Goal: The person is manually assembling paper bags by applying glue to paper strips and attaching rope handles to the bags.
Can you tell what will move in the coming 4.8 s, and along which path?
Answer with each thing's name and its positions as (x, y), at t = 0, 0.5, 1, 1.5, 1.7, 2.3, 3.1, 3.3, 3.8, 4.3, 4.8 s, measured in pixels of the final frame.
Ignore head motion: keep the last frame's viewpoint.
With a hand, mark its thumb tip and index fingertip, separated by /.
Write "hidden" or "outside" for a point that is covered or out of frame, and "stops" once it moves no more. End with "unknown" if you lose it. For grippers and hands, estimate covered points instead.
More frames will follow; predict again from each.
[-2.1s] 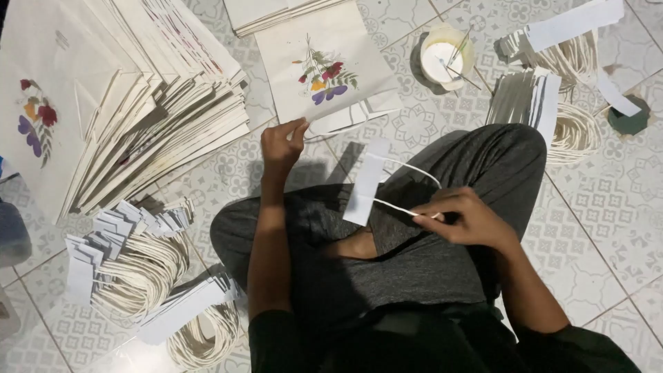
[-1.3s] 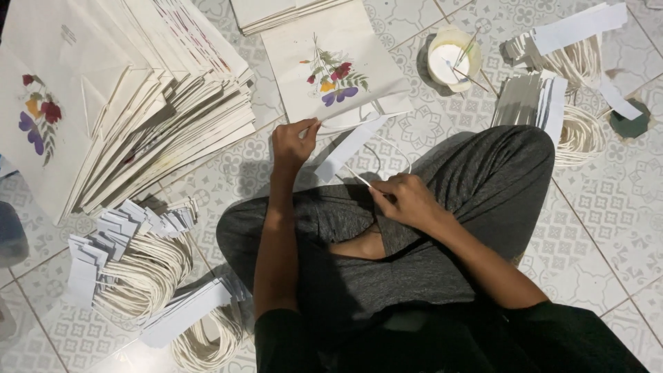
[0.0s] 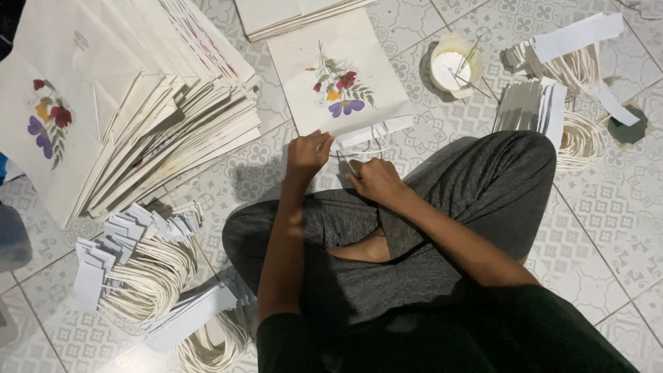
white rope handle with paper strip: (360, 142) (362, 146) (359, 145) (360, 143) (361, 145) (363, 147) (366, 161) stops
left hand: (332, 136)/(329, 135) (340, 143)/(331, 148) (337, 140)/(329, 151) (335, 137)/(331, 146) (337, 138)/(333, 148) (340, 142)/(334, 150) (334, 155)/(336, 154) (336, 154)/(337, 152) (347, 172)/(347, 174) (344, 174)/(346, 174) (349, 156)/(338, 166)
right hand: (353, 176)/(354, 166) (404, 155)/(406, 154) (379, 152)/(391, 156) (382, 154)/(387, 163) (382, 155)/(388, 164) (385, 157)/(391, 159) (392, 152)/(394, 151) (386, 155)/(392, 152) (382, 161)/(386, 157) (382, 158)/(385, 155) (380, 154)/(384, 151)

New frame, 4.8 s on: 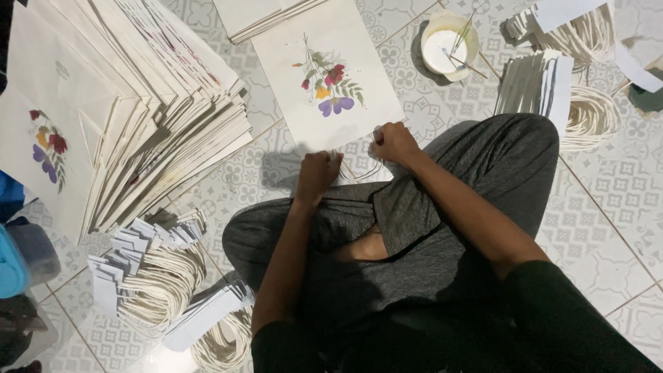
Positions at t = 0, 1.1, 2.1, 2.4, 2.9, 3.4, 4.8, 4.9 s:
white rope handle with paper strip: (358, 159) (362, 158) (360, 158) (361, 159) (359, 161) (358, 162) (341, 162) (341, 162)
left hand: (340, 155)/(330, 166) (338, 156)/(336, 168) (340, 155)/(333, 167) (360, 177)/(351, 161) (351, 183)/(353, 178) (352, 181)/(346, 178) (313, 140)/(311, 143) (314, 140)/(312, 143)
right hand: (372, 149)/(377, 145) (376, 148)/(383, 146) (370, 144)/(379, 145) (378, 163)/(372, 152) (378, 167)/(378, 168) (380, 169)/(377, 165) (371, 121)/(368, 115) (386, 103)/(380, 99)

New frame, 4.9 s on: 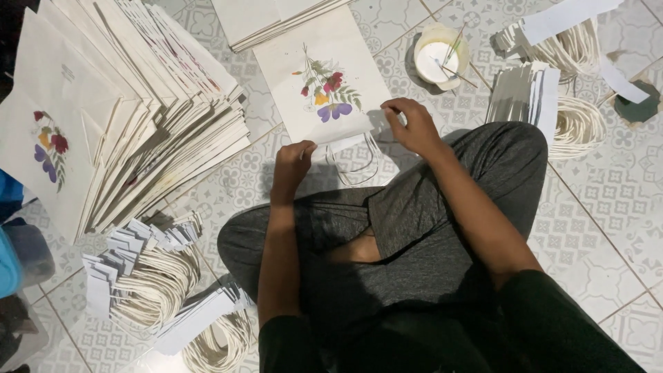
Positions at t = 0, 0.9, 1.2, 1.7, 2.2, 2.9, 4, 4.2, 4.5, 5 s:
white rope handle with paper strip: (351, 152) (351, 152) (351, 152) (351, 152) (351, 152) (351, 152) (351, 152) (351, 152) (353, 165) (371, 197)
white paper bag with flower print: (325, 83) (321, 78) (321, 78) (321, 78) (321, 78) (321, 78) (321, 78) (321, 78) (323, 80) (333, 104)
left hand: (318, 144)/(315, 147) (331, 153)/(329, 143) (335, 155)/(329, 145) (334, 154)/(328, 144) (329, 152)/(325, 141) (337, 147)/(331, 128) (339, 147)/(321, 132) (338, 146)/(321, 131) (304, 135)/(271, 124) (301, 148)/(287, 136)
right hand: (388, 110)/(382, 106) (346, 154)/(350, 130) (361, 149)/(361, 129) (354, 143)/(355, 124) (335, 151)/(337, 131) (339, 149)/(333, 127) (363, 137)/(364, 117) (363, 128)/(364, 120) (371, 109)/(388, 87) (388, 108)/(388, 89)

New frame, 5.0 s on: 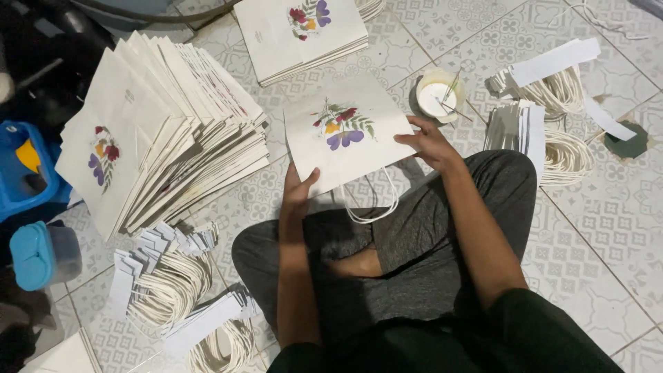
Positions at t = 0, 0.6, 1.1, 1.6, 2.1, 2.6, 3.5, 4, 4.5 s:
white rope handle with paper strip: (370, 199) (416, 228) (457, 222) (469, 102) (449, 118) (441, 116) outside outside hidden
white paper bag with flower print: (347, 130) (378, 159) (382, 166) (348, 154) (366, 170) (371, 171) (331, 43) (314, 9) (305, 4)
left hand: (318, 168)/(306, 158) (309, 166)/(316, 171) (305, 169)/(296, 174) (231, 210)/(293, 209) (306, 218)/(291, 201) (322, 219)/(297, 198) (294, 116)/(268, 105) (286, 62)/(273, 64) (300, 90)/(277, 75)
right hand: (397, 138)/(398, 122) (420, 149)/(419, 133) (430, 155)/(417, 137) (415, 153)/(390, 158) (419, 170)/(430, 159) (459, 148)/(437, 151) (389, 76)/(406, 51) (363, 37)/(381, 27) (356, 70)/(361, 43)

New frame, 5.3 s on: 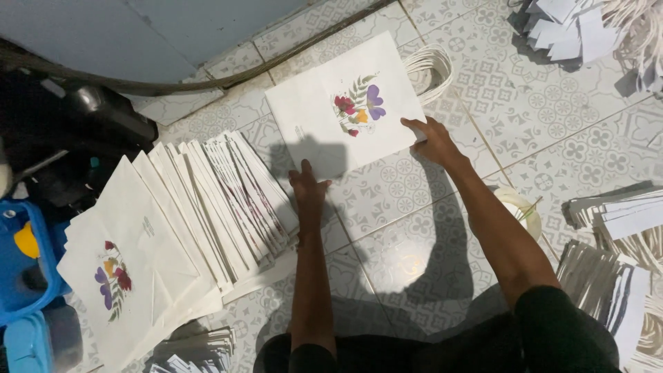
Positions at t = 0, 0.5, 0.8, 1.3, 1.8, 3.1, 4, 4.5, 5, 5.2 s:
white paper bag with flower print: (126, 264) (126, 264) (126, 264) (126, 264) (160, 242) (262, 262) (438, 214) (390, 214) (393, 204) (388, 201)
left hand: (332, 182)/(307, 162) (351, 206)/(318, 190) (386, 275)/(365, 250) (393, 311)/(382, 291) (201, 313)/(186, 308) (311, 334)/(314, 328) (372, 277)/(362, 262) (393, 280)/(378, 270) (374, 274)/(357, 257) (365, 293)/(359, 289)
right hand: (414, 148)/(402, 121) (403, 186)/(443, 149) (398, 235)/(413, 205) (392, 291)/(387, 270) (402, 307)/(396, 291) (426, 314)/(400, 261) (525, 224)/(536, 198) (445, 250)/(447, 223) (451, 240)/(454, 220) (453, 250)/(448, 232)

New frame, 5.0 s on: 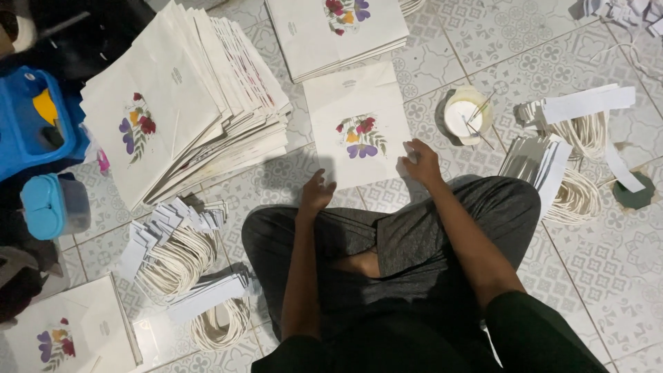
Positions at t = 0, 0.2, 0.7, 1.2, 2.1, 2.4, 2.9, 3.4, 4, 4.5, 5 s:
white rope handle with paper strip: hidden hidden hidden (191, 323) (194, 313) (193, 319) (222, 300) (288, 225) (301, 175) (294, 182) (298, 178)
left hand: (334, 183)/(321, 172) (324, 195)/(319, 191) (286, 244)/(283, 238) (196, 338)/(176, 343) (187, 337)/(180, 334) (191, 332)/(186, 331) (195, 312)/(186, 311) (255, 236)/(237, 227) (274, 177)/(264, 165) (267, 183)/(254, 178) (289, 186)/(273, 173)
right hand: (403, 158)/(407, 142) (403, 167)/(401, 150) (342, 202)/(335, 192) (212, 301)/(208, 296) (216, 302)/(204, 289) (205, 297)/(199, 291) (226, 279)/(221, 269) (305, 199)/(307, 182) (353, 201)/(346, 185) (364, 203)/(361, 186) (361, 202)/(358, 190)

